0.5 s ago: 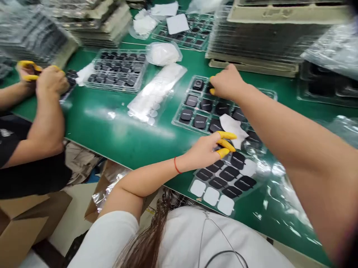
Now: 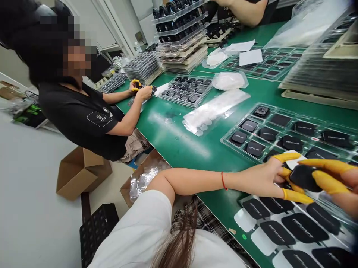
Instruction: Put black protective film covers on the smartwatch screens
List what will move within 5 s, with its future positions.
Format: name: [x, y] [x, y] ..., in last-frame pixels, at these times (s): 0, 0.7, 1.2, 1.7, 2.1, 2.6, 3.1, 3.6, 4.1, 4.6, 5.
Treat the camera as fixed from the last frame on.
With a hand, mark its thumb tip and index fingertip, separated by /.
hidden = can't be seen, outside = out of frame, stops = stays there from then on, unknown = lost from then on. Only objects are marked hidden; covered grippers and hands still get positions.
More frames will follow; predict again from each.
black smartwatch body: [305, 178] [303, 200] [296, 192] [307, 195] [307, 183] [305, 182] [296, 172] [305, 198] [303, 197] [307, 199] [349, 164]
clear sheet of black film covers: [291, 227] [285, 246] [288, 234] [300, 236] [324, 227] [323, 222] [323, 225] [290, 237] [288, 236] [286, 238] [287, 228]
white wiping cloth: [294, 158] [294, 158] [308, 189] [325, 181] [317, 175] stops
black film cover: hidden hidden hidden hidden [341, 210] [331, 204] [333, 203] [310, 201] [306, 199] [300, 198] [342, 163]
left hand: [316, 210]/[310, 156] [313, 223]/[317, 197] [306, 217]/[307, 193] [312, 215]/[315, 188] [312, 205]/[315, 175] [314, 203]/[312, 173] [313, 193]/[299, 167] [307, 215]/[315, 192] [303, 215]/[314, 192] [302, 216]/[315, 196] [301, 203]/[303, 179]

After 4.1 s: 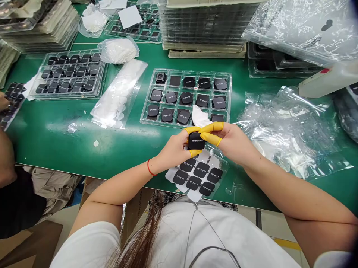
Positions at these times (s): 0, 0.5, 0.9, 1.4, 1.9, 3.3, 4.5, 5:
black smartwatch body: [195, 140] [196, 141] [201, 104] [170, 75] hidden [174, 80] stops
black smartwatch body: [161, 77] [161, 77] [161, 77] [161, 77] [172, 68] hidden [190, 132] [196, 138]
clear sheet of black film covers: [199, 172] [199, 174] [197, 167] [198, 159] [201, 157] [204, 174] [214, 162] [207, 164]
white wiping cloth: [200, 116] [200, 116] [200, 116] [200, 116] [200, 116] [189, 141] [199, 113] [199, 113]
black film cover: [196, 141] [196, 141] [201, 104] hidden hidden hidden hidden hidden
left hand: [201, 151]/[201, 131] [201, 152]/[202, 134] [197, 144]/[194, 125] [190, 142]/[195, 127] [191, 138]/[193, 125] [202, 153]/[200, 137] [198, 131]/[194, 126] [203, 148]/[198, 130]
right hand: [199, 134]/[198, 135] [193, 143]/[192, 127] [196, 90]/[195, 93] [163, 78]/[163, 73] [177, 71]/[168, 63] [195, 142]/[188, 144] [204, 135]/[202, 135] [201, 133]/[201, 133]

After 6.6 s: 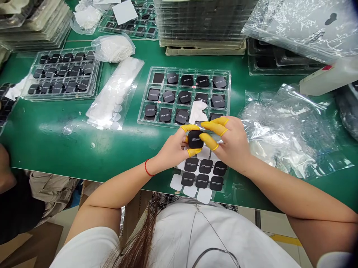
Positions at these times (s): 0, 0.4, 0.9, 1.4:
black smartwatch body: [195, 139] [197, 141] [154, 76] [153, 78]
clear sheet of black film covers: [205, 168] [205, 172] [200, 158] [202, 161]
white wiping cloth: [198, 112] [198, 112] [198, 112] [192, 118]
black film cover: [195, 139] [197, 141] [154, 76] [153, 78]
left hand: [201, 151]/[198, 131] [202, 150]/[198, 131] [190, 140]/[192, 128] [191, 141]/[194, 131]
right hand: [198, 136]/[197, 128] [196, 131]/[188, 126] [154, 68]/[155, 67] [197, 109]/[194, 111]

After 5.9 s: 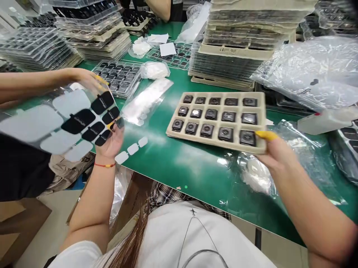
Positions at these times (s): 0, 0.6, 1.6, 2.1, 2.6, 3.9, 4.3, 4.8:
black smartwatch body: [247, 138] [222, 132] [211, 146] [212, 146] [208, 151] [203, 133] [213, 148] [212, 150]
black smartwatch body: [225, 134] [207, 128] stops
black smartwatch body: [207, 130] [193, 124] stops
clear sheet of black film covers: [76, 121] [211, 169] [215, 173] [213, 174] [209, 181] [217, 154] [215, 174] [215, 175]
white wiping cloth: [269, 122] [269, 122] [269, 122] [255, 115] [214, 146] [266, 133] stops
beige watch tray: [215, 118] [197, 111] stops
black film cover: hidden hidden hidden hidden hidden [234, 146] [215, 147] [214, 148]
left hand: [104, 121]/[109, 119] [203, 153]/[209, 143] [215, 157]/[215, 144] [216, 158]/[215, 143] [216, 165]/[218, 150] [211, 141]/[205, 130] [216, 161]/[217, 144] [214, 161]/[217, 144]
right hand: [250, 127]/[240, 125] [225, 133]/[221, 131] [248, 137]/[246, 136] [261, 122]/[257, 121] [211, 153]/[204, 155] [243, 145]/[242, 145] [217, 144]/[216, 145] [217, 146]/[215, 145]

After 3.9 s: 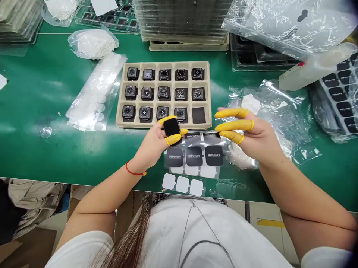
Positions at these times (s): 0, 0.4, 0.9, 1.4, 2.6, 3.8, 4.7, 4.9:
black smartwatch body: [171, 127] [187, 145] [187, 146] [187, 145] [196, 117] stops
black smartwatch body: [180, 114] [180, 114] [180, 114] [180, 114] [186, 147] [189, 148] [183, 139] [188, 146]
clear sheet of black film covers: [194, 149] [197, 172] [196, 173] [197, 174] [196, 172] [198, 174] [192, 160] [198, 170]
white wiping cloth: [251, 104] [251, 104] [251, 104] [251, 104] [251, 104] [199, 125] [219, 99] [219, 99]
black film cover: [211, 137] [188, 146] [187, 147] [187, 145] [196, 117] stops
black film cover: hidden hidden hidden hidden hidden hidden [200, 142] [189, 147]
left hand: [183, 136]/[176, 119] [195, 157]/[193, 134] [194, 156]/[194, 134] [195, 157]/[194, 136] [198, 157]/[193, 129] [197, 161]/[195, 138] [191, 150]/[186, 129] [194, 158]/[194, 136]
right hand: [223, 131]/[222, 132] [191, 139]/[191, 138] [192, 140]/[190, 138] [188, 148]/[187, 130] [192, 143]/[186, 144] [202, 129]/[196, 128] [208, 134]/[207, 132] [192, 140]/[192, 139]

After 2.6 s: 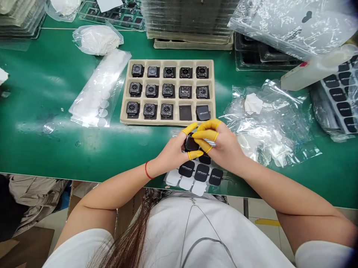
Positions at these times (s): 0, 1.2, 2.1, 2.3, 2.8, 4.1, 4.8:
black smartwatch body: [192, 143] [195, 144] [188, 135] [194, 142] [194, 144] hidden [186, 110]
black smartwatch body: [167, 110] [167, 110] [167, 110] [167, 110] [167, 110] [174, 112] [192, 141]
clear sheet of black film covers: [201, 167] [203, 170] [198, 156] [204, 165] [203, 167] [202, 164] [211, 166]
white wiping cloth: [253, 104] [205, 121] [224, 96] stops
black film cover: hidden hidden [209, 137] [196, 143] [196, 144] hidden [186, 110]
left hand: [203, 153]/[198, 126] [203, 156]/[200, 134] [197, 146]/[192, 125] [200, 154]/[200, 132] [200, 155]/[200, 133] [194, 135]/[193, 131] [201, 154]/[200, 134]
right hand: [198, 139]/[192, 140] [208, 125]/[201, 125] [216, 130]/[215, 127] [199, 136]/[199, 135] [198, 137]/[197, 135] [175, 116]/[174, 113] [229, 119]/[230, 118]

